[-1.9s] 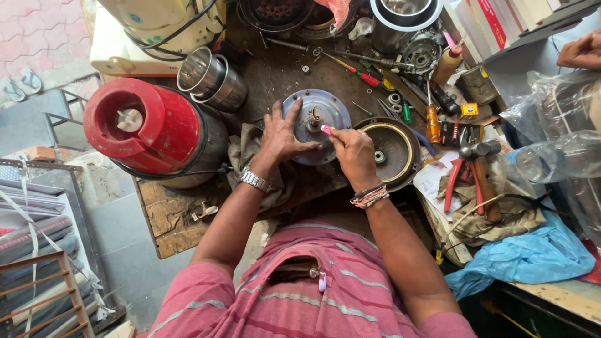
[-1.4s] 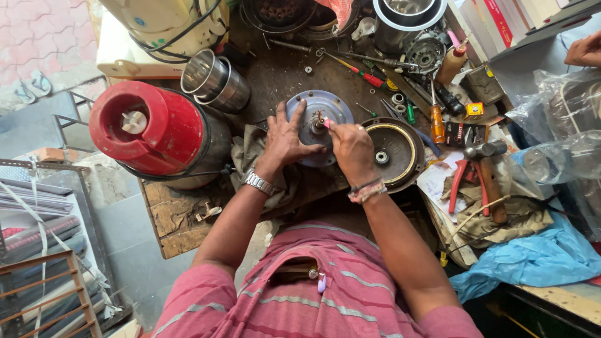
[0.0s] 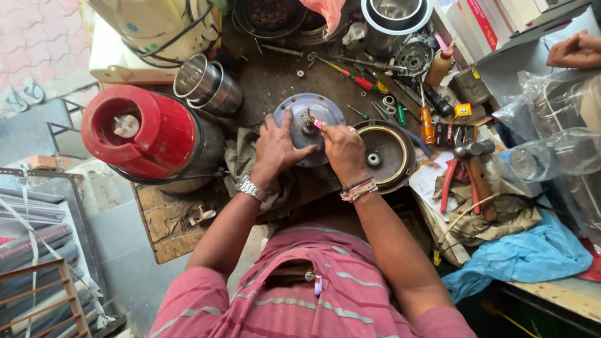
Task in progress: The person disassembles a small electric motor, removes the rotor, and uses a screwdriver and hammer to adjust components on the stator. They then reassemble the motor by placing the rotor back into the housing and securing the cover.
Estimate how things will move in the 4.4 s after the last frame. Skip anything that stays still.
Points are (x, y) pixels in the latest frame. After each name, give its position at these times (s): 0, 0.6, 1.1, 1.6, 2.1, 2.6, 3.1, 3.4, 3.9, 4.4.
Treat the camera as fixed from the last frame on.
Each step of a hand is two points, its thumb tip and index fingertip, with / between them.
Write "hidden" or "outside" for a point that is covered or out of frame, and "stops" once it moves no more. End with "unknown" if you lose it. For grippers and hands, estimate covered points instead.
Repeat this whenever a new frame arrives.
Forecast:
small pink scraping tool: (319, 124) (318, 120) (315, 129) (315, 132) (317, 131) (317, 126) (320, 125) (318, 123) (305, 111) (333, 138)
left hand: (314, 151)/(286, 110) (316, 139)/(291, 101) (316, 140)/(292, 101) (317, 142)/(293, 101) (319, 144)/(291, 102) (317, 142)/(292, 102) (319, 143)/(293, 102) (317, 142)/(292, 99) (315, 141)/(291, 100) (296, 141)/(292, 133)
right hand: (322, 133)/(321, 126) (323, 136)/(323, 130) (322, 137)/(323, 133) (325, 137)/(325, 128) (327, 139)/(327, 132) (326, 134)/(325, 129) (327, 130)/(325, 125) (324, 128)/(323, 122) (322, 120)/(317, 113) (334, 144)/(337, 133)

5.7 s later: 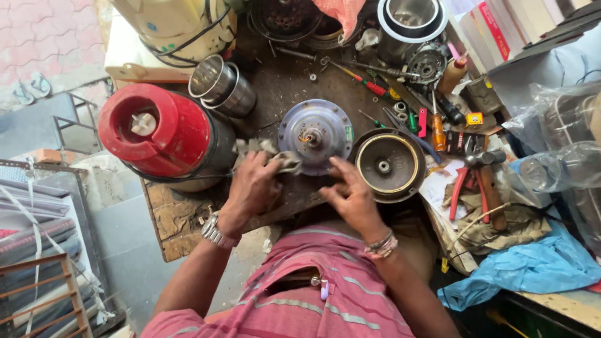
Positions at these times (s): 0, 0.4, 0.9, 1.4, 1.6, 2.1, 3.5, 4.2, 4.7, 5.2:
blue-grey motor housing with stator: (316, 137) (316, 137) (316, 137) (316, 137) (316, 137) (316, 137) (316, 137) (316, 137) (316, 137) (304, 131)
dirty olive rag: (263, 158) (494, 113) (493, 97) (454, 123) (543, 206) (285, 199) (263, 177) (229, 183) stops
dark motor cover with brass ring: (386, 165) (386, 165) (386, 165) (386, 165) (386, 165) (386, 165) (386, 165) (386, 165) (386, 165) (375, 158)
left hand: (275, 183)/(283, 162) (286, 177)/(281, 137) (277, 162)/(272, 153) (279, 173)/(270, 173) (286, 189)/(279, 176) (271, 192)/(276, 167) (280, 192)/(274, 151) (274, 164)/(270, 166) (287, 158)/(272, 143) (300, 165)/(271, 136)
right hand: (326, 192)/(333, 161) (443, 171)/(468, 143) (430, 183)/(445, 159) (459, 181)/(481, 174) (381, 200)/(387, 185) (324, 230)/(332, 181) (434, 174)/(446, 163) (409, 158)/(414, 147) (362, 207)/(356, 204) (379, 174)/(371, 175)

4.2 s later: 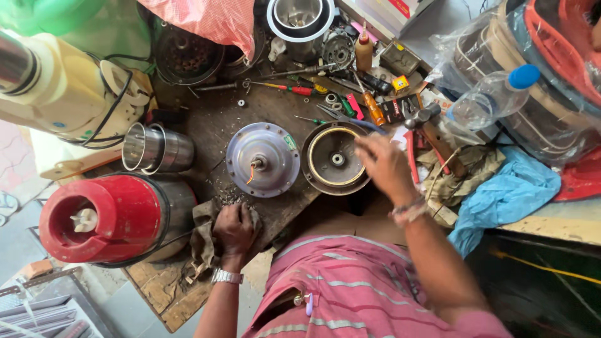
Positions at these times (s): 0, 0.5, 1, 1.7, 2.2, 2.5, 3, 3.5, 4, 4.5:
wooden-handled ball-peen hammer: (438, 139) (438, 139) (438, 139) (438, 139) (438, 139) (430, 136) (415, 128) (345, 130) (314, 121) (303, 110)
left hand: (243, 202)/(240, 206) (252, 194)/(232, 185) (267, 194)/(228, 180) (269, 192)/(232, 176) (268, 189)/(232, 173) (266, 189)/(230, 173) (270, 186)/(234, 170) (277, 176)/(235, 151) (280, 175)/(240, 144) (280, 174)/(239, 144)
right hand: (358, 152)/(359, 140) (341, 210)/(336, 208) (343, 173)/(338, 176) (353, 168)/(353, 165) (375, 183)/(377, 177) (418, 138)/(425, 123) (412, 124)/(414, 105) (331, 141)/(337, 133) (303, 155)/(308, 142) (311, 152)/(317, 133)

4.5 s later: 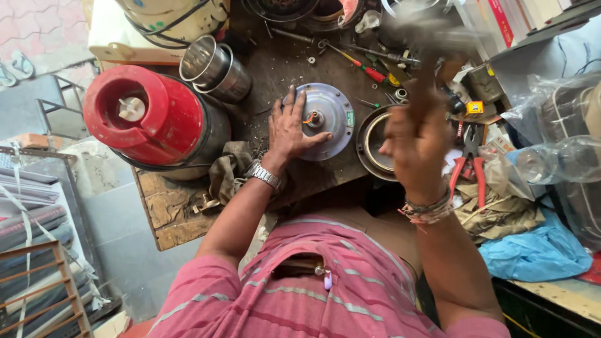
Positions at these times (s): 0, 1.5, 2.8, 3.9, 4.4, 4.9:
wooden-handled ball-peen hammer: (423, 75) (382, 104) (362, 115) (348, 131) (332, 192) (335, 192)
left hand: (329, 139)/(302, 93) (330, 148)/(301, 91) (329, 147)/(306, 88) (330, 145)/(304, 90) (331, 125)/(302, 87) (312, 96)/(303, 86)
right hand: (394, 124)/(405, 108) (370, 131)/(376, 128) (359, 138)/(366, 130) (349, 156)/(356, 155) (339, 208)/(344, 192) (352, 210)/(360, 190)

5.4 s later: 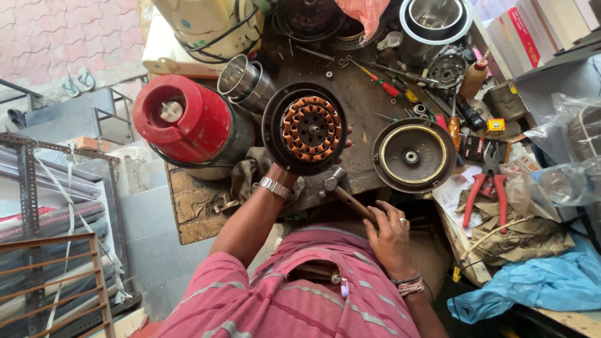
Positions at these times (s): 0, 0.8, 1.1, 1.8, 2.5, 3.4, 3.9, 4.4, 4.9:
blue-grey motor housing with stator: (305, 129) (335, 122) (338, 125) (324, 90) (318, 151) (322, 162) (325, 159) (324, 163) (327, 159)
wooden-handled ball-peen hammer: (351, 199) (351, 199) (350, 200) (349, 196) (380, 215) (345, 163) (349, 164) (349, 166) (357, 160)
left hand: (295, 113)/(334, 114) (349, 105)/(325, 91) (339, 135)/(308, 113) (333, 83)/(306, 52) (329, 142)/(306, 116) (328, 179)/(314, 129) (330, 181)/(315, 129) (331, 183)/(316, 130) (335, 182)/(320, 128)
right hand: (365, 223)/(370, 206) (362, 220)/(368, 204) (360, 221)/(364, 202) (360, 222)/(366, 202) (376, 230)/(385, 220) (344, 176)/(350, 162) (349, 174)/(355, 165) (348, 183)/(357, 171) (355, 183)/(366, 172)

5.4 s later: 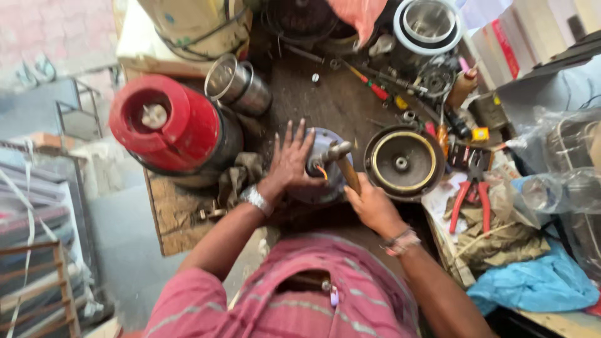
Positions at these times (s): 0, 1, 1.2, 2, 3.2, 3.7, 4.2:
blue-grey motor housing with stator: (317, 165) (316, 167) (315, 171) (313, 150) (318, 125) (321, 124) (323, 128)
wooden-handled ball-peen hammer: (347, 170) (344, 171) (353, 168) (369, 191) (349, 126) (357, 111) (358, 124)
left hand: (324, 187)/(311, 131) (325, 186)/(309, 128) (326, 185)/(311, 129) (325, 147)/(316, 113) (328, 142)/(311, 99) (330, 143)/(314, 96) (329, 144)/(312, 94)
right hand: (353, 180)/(360, 170) (344, 191)/(354, 182) (351, 188)/(358, 177) (359, 213)/(362, 204) (346, 143)/(353, 137) (354, 133)/(360, 129) (352, 136)/(362, 128)

